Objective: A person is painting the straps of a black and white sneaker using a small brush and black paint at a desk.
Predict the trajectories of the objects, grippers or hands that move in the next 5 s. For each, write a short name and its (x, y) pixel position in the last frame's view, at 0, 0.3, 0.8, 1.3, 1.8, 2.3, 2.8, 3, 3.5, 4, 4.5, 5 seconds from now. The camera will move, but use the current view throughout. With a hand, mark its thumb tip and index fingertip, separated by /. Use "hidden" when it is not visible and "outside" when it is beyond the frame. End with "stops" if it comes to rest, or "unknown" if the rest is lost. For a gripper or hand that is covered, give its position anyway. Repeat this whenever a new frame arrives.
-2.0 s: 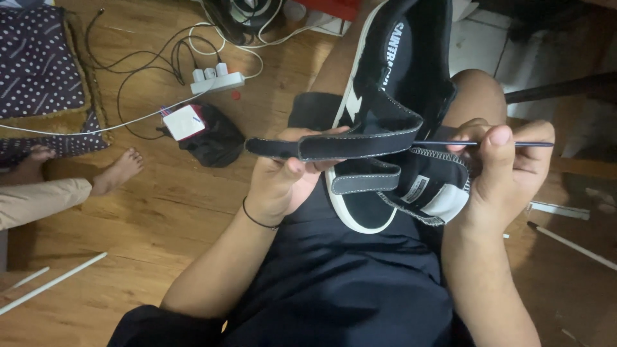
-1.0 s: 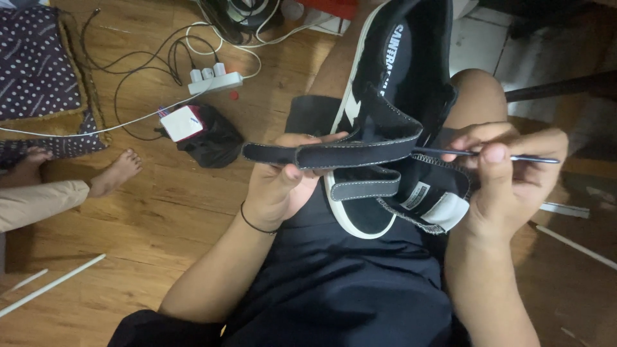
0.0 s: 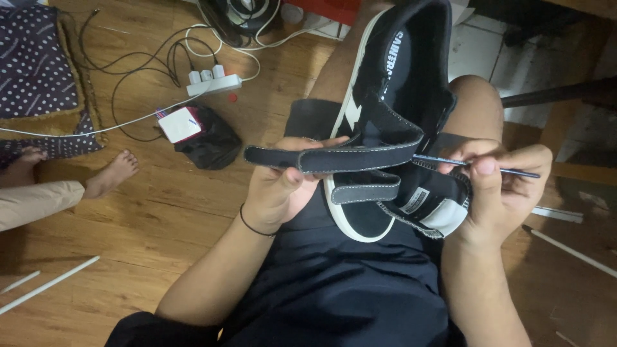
black and white sneaker with straps: (388, 122) (386, 121) (388, 122) (388, 121) (388, 122) (385, 126) (393, 138) (393, 136) (394, 133) (393, 136) (395, 130) (393, 126)
thin dark paintbrush: (468, 164) (472, 162) (473, 159) (463, 152) (465, 156) (489, 157) outside outside outside (608, 62) (494, 158) (464, 140)
left hand: (297, 172)/(316, 147) (296, 173)/(313, 147) (296, 173)/(316, 147) (296, 172)/(316, 146) (296, 172)/(315, 147) (292, 171)/(314, 147) (292, 171)/(312, 151) (292, 170)/(312, 148) (290, 166)/(312, 148) (290, 168)/(312, 150) (291, 165)/(306, 143) (287, 159)/(301, 140)
right hand: (483, 157)/(498, 164) (491, 156)/(506, 163) (489, 152)/(505, 160) (486, 145)/(501, 155) (483, 147)/(498, 157) (532, 151)/(546, 160) outside outside outside outside (541, 142)/(551, 159) (491, 126)/(502, 138)

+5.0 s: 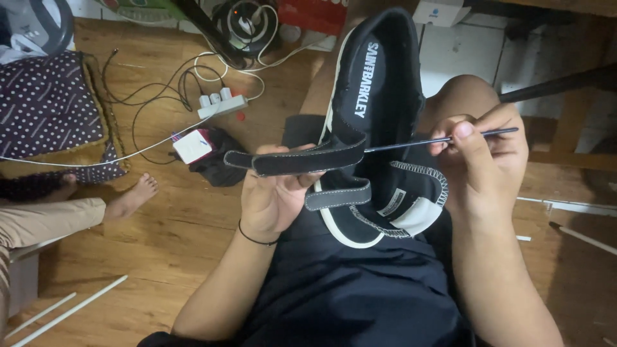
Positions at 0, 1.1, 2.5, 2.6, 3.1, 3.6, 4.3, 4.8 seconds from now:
black and white sneaker with straps: (368, 133) (368, 134) (368, 134) (368, 134) (367, 133) (366, 134) (369, 143) (370, 146)
thin dark paintbrush: (436, 141) (426, 145) (431, 147) (431, 148) (432, 149) (424, 142) outside outside
right hand: (459, 125)/(472, 135) (441, 133)/(458, 142) (449, 138)/(468, 146) (450, 139)/(469, 145) (450, 139)/(470, 145) (442, 131)/(455, 142) outside outside

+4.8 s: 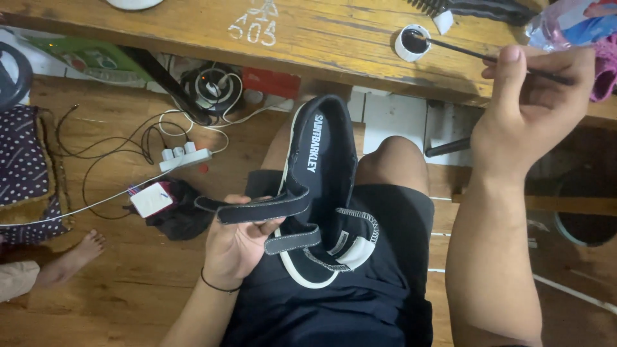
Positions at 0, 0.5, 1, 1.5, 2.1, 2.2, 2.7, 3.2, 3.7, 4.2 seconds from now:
thin dark paintbrush: (494, 60) (516, 60) (481, 143) (363, 198) stops
left hand: (238, 216)/(246, 202) (239, 215)/(247, 202) (239, 220)/(245, 200) (231, 217)/(246, 200) (227, 213)/(248, 200) (226, 213)/(248, 200) (243, 217)/(248, 202) stops
right hand: (518, 43)/(524, 64) (543, 42)/(549, 73) (528, 154)/(516, 156) (381, 188)/(391, 197) (374, 181)/(383, 189) (378, 179)/(387, 187) (375, 183)/(386, 195) stops

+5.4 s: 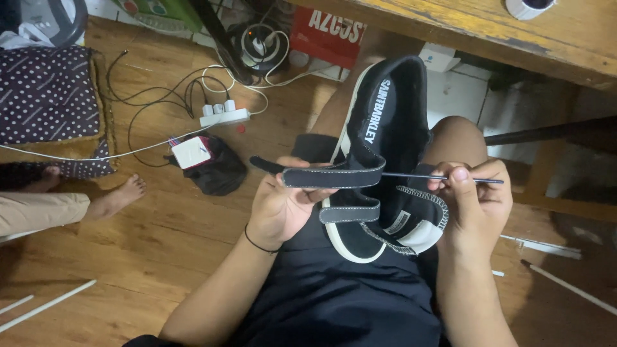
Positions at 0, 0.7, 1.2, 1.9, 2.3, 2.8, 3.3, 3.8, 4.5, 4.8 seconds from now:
thin dark paintbrush: (435, 177) (438, 175) outside outside outside (471, 182) (458, 183) (453, 182) (460, 186) (459, 185)
left hand: (282, 177)/(305, 168) (292, 178)/(307, 168) (290, 176)/(307, 166) (289, 176)/(304, 168) (295, 180)/(303, 166) (296, 177)/(304, 165) (287, 173)/(305, 165) (294, 176)/(305, 166) stops
right hand: (456, 169)/(464, 181) (456, 164)/(469, 179) outside outside outside (497, 167)/(518, 185) (466, 171)/(494, 192) (457, 172)/(482, 190) (466, 173)/(489, 191) (466, 174)/(486, 194)

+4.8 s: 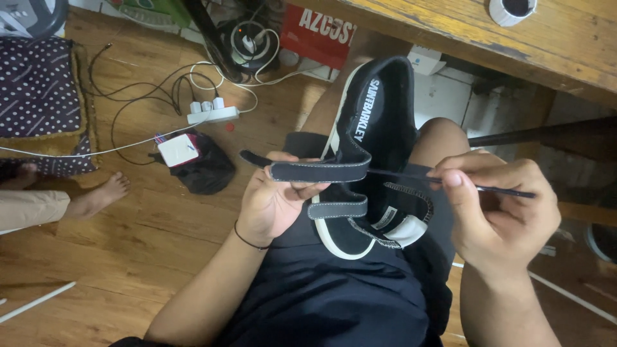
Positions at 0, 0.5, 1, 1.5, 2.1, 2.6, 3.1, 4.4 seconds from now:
thin dark paintbrush: (443, 180) (440, 180) (437, 184) (440, 186) (439, 190) (440, 193) (433, 202) (431, 198)
left hand: (286, 174)/(294, 163) (290, 178)/(294, 163) (286, 176)/(296, 161) (288, 177)/(294, 163) (291, 178)/(294, 163) (290, 179)/(293, 164) (288, 178)/(294, 163) (274, 171)/(295, 161)
right hand: (450, 169)/(468, 188) (443, 168)/(466, 189) (440, 172)/(465, 190) (446, 175)/(468, 194) (442, 179)/(465, 198) (444, 185)/(469, 202) (431, 195)/(454, 211) (437, 189)/(461, 208)

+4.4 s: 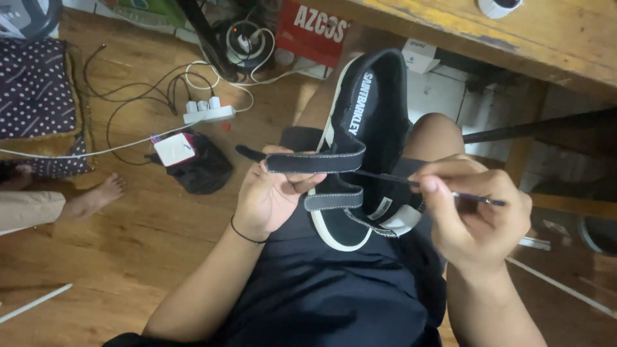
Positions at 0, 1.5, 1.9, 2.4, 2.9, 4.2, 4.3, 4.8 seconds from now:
thin dark paintbrush: (424, 185) (436, 167) (437, 173) (432, 182) (433, 182) (430, 190) stops
left hand: (270, 164)/(292, 155) (285, 172)/(290, 157) (285, 173)/(291, 156) (284, 173)/(290, 157) (284, 173)/(290, 157) (285, 173)/(290, 156) (279, 168)/(290, 155) (285, 172)/(289, 156)
right hand: (430, 176)/(454, 194) (450, 150)/(465, 168) (451, 159)/(464, 178) (441, 170)/(463, 189) (443, 170)/(463, 191) (438, 178)/(456, 198) stops

